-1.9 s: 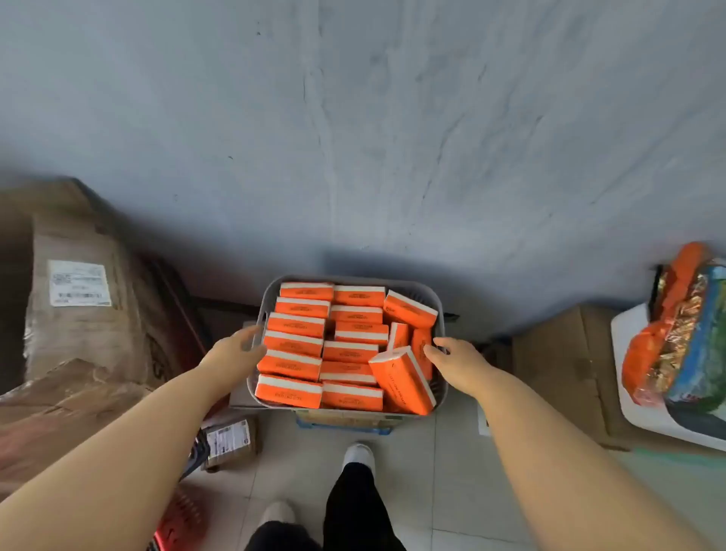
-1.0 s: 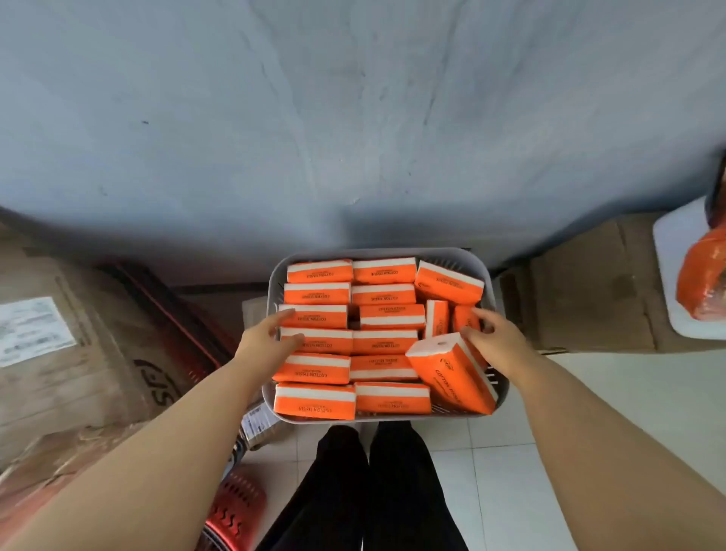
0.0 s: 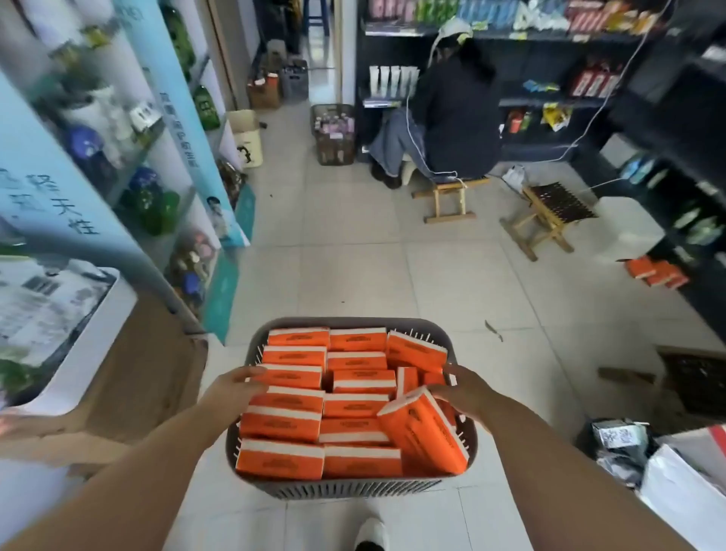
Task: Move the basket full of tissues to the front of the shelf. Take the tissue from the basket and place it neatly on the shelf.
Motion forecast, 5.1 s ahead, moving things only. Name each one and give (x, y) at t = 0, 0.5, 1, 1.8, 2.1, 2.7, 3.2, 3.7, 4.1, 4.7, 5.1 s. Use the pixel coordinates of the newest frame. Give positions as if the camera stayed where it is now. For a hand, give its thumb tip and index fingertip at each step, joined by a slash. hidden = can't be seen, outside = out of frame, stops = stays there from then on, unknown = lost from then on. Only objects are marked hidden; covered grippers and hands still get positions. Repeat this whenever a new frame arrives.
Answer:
gray plastic basket of tissues: (352, 404) (473, 296) (571, 221) (687, 149) outside outside outside outside (711, 155) (678, 181) (668, 189)
left hand: (263, 386)/(268, 375) (424, 251)/(433, 237) (535, 173)/(546, 167) (653, 116)/(660, 109) (699, 94)/(710, 86) outside outside (724, 114)/outside (696, 123)/(702, 118) (660, 156)/(665, 152) (650, 168)/(658, 166)
right hand: (420, 391)/(423, 379) (543, 298)/(550, 297) (633, 235)/(643, 242) outside outside outside outside outside outside (721, 187)/(709, 192) (703, 186)/(693, 200)

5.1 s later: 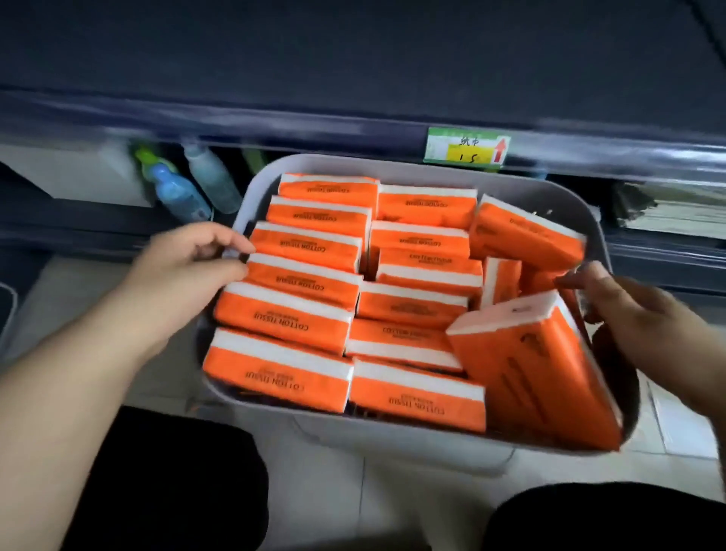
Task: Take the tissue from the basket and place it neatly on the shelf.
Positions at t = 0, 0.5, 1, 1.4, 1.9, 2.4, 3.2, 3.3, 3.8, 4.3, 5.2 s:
gray plastic basket of tissues: (420, 307) (416, 317) (409, 307) (411, 294) (399, 289) (406, 294) stops
orange tissue pack: (535, 373) (535, 373) (535, 373) (535, 373) (535, 373) (540, 360) (367, 239) (361, 242) (340, 236) (300, 196) outside
orange tissue pack: (526, 235) (526, 235) (526, 235) (526, 235) (526, 235) (526, 235) (492, 185) (451, 206) (426, 248) (423, 233) outside
left hand: (246, 270)/(259, 254) (244, 261)/(259, 256) (263, 271)/(272, 261) (254, 244)/(269, 242) (265, 235)/(264, 229) (538, 355)/(589, 280) (351, 254)/(348, 184) (342, 255)/(338, 185) (306, 248)/(313, 175) (277, 198)/(272, 132) outside
right hand: (601, 264)/(549, 285) (621, 299)/(568, 308) (565, 276)/(551, 289) (558, 257)/(540, 259) (578, 248)/(562, 248) (589, 276)/(566, 256) (526, 177)/(543, 118) (461, 199)/(498, 106) (461, 217)/(410, 182) (460, 201)/(397, 170) outside

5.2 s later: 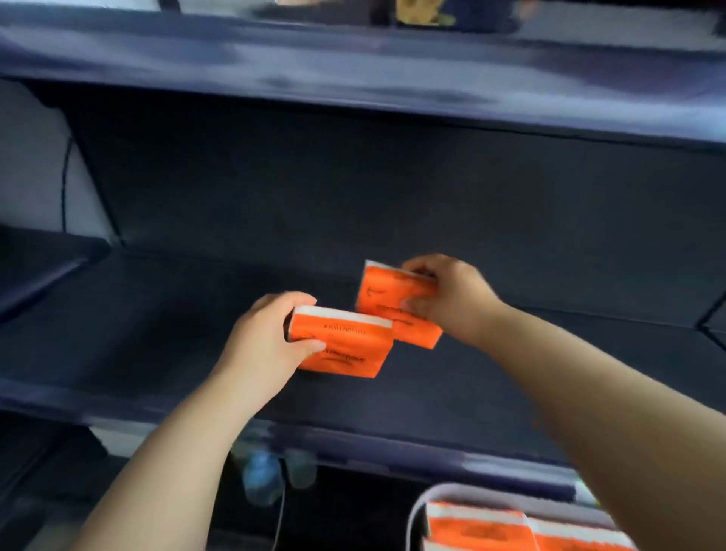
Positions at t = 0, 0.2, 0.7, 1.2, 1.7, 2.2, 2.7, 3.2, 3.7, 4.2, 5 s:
orange tissue pack: (340, 341) (306, 334) (296, 317) (301, 271) (303, 275) (303, 274) (299, 266) stops
orange tissue pack: (399, 304) (324, 272) (309, 261) (311, 242) stops
left hand: (322, 345)/(317, 300) (284, 332)/(283, 293) (269, 310)/(262, 271) (280, 268)/(273, 237) (286, 273)/(266, 236) (285, 274)/(262, 222) (354, 369)/(358, 298) outside/(506, 497) outside outside outside
right hand: (407, 301)/(397, 269) (338, 263)/(323, 249) (312, 253)/(308, 234) (332, 244)/(332, 226) (331, 259)/(333, 245) (334, 264)/(339, 241) (368, 337)/(371, 291) outside/(543, 473) outside outside outside

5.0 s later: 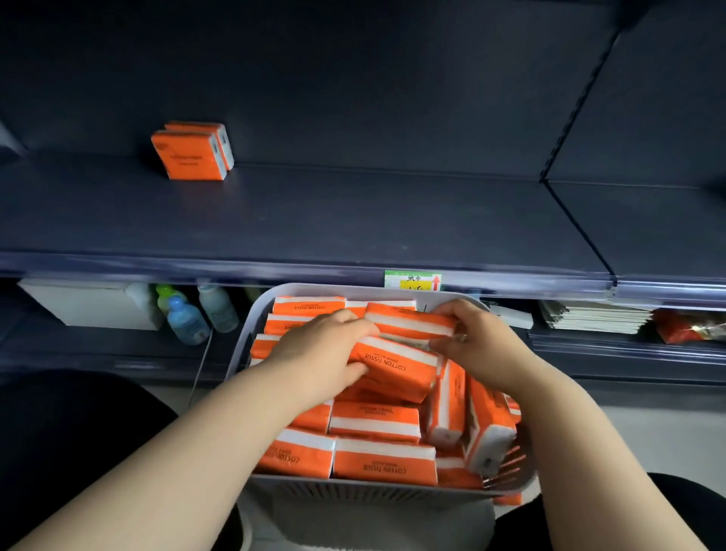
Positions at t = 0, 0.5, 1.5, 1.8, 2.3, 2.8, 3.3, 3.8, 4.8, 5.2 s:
orange tissue pack: (411, 324) (368, 286) (371, 355) (363, 263) (224, 160) (170, 151) stops
orange tissue pack: (391, 366) (330, 326) (287, 330) (275, 299) (179, 183) (157, 183) (158, 180) (167, 178) stops
left hand: (371, 358)/(384, 323) (309, 324)/(315, 280) (271, 333)/(280, 293) (254, 300)/(258, 255) (166, 191)/(160, 150) (143, 188)/(136, 155) (144, 182)/(128, 149) (150, 175)/(137, 146) (144, 195)/(123, 150) (255, 275)/(260, 232)
right hand: (430, 340)/(426, 316) (395, 310)/(391, 280) (384, 330)/(362, 306) (387, 266)/(373, 231) (249, 162)/(241, 137) (188, 149)/(181, 131) (186, 157)/(190, 138) (203, 147)/(196, 142) (192, 175)/(177, 154) (289, 235)/(274, 206)

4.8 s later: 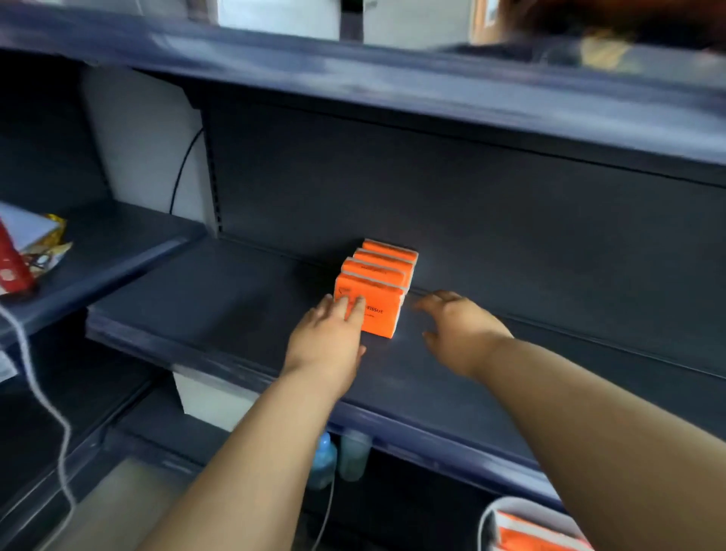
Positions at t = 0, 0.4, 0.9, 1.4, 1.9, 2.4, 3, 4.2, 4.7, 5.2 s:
orange tissue pack: outside outside outside outside outside outside outside outside outside (480, 349)
orange tissue pack: outside outside outside outside outside outside outside outside outside (437, 401)
left hand: (365, 335)/(360, 282) (531, 517)/(537, 446) outside outside outside outside outside outside outside/(619, 491) (415, 403)/(423, 346)
right hand: (426, 326)/(408, 295) (595, 473)/(559, 412) outside outside outside outside outside outside outside (509, 357)/(508, 327)

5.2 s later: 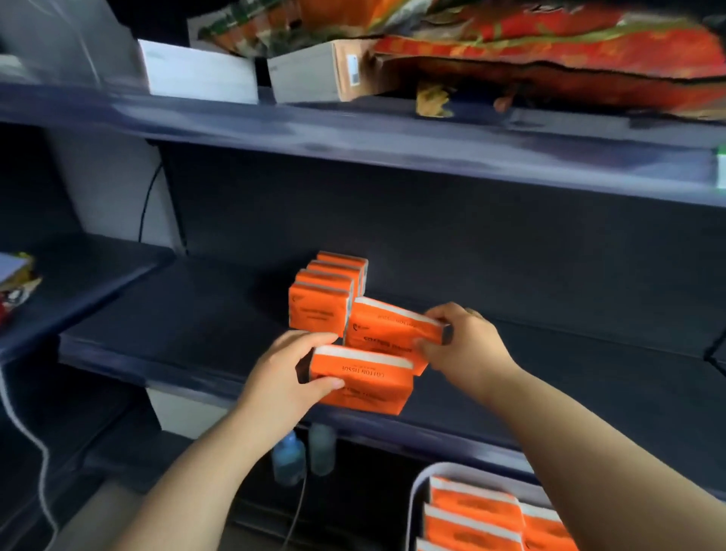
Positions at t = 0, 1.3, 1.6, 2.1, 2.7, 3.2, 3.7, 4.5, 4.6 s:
orange tissue pack: (392, 334) (306, 310) stops
orange tissue pack: (361, 381) (295, 345) stops
left hand: (340, 383)/(340, 335) (277, 341)/(267, 308) (277, 337)/(269, 306) (279, 335)/(270, 306) (291, 342)/(289, 295) (451, 492)/(475, 441) outside outside outside
right hand: (418, 339)/(419, 315) (322, 318)/(337, 297) (333, 313)/(340, 287) (342, 310)/(341, 287) (361, 327)/(358, 303) (555, 479)/(539, 436) outside outside outside

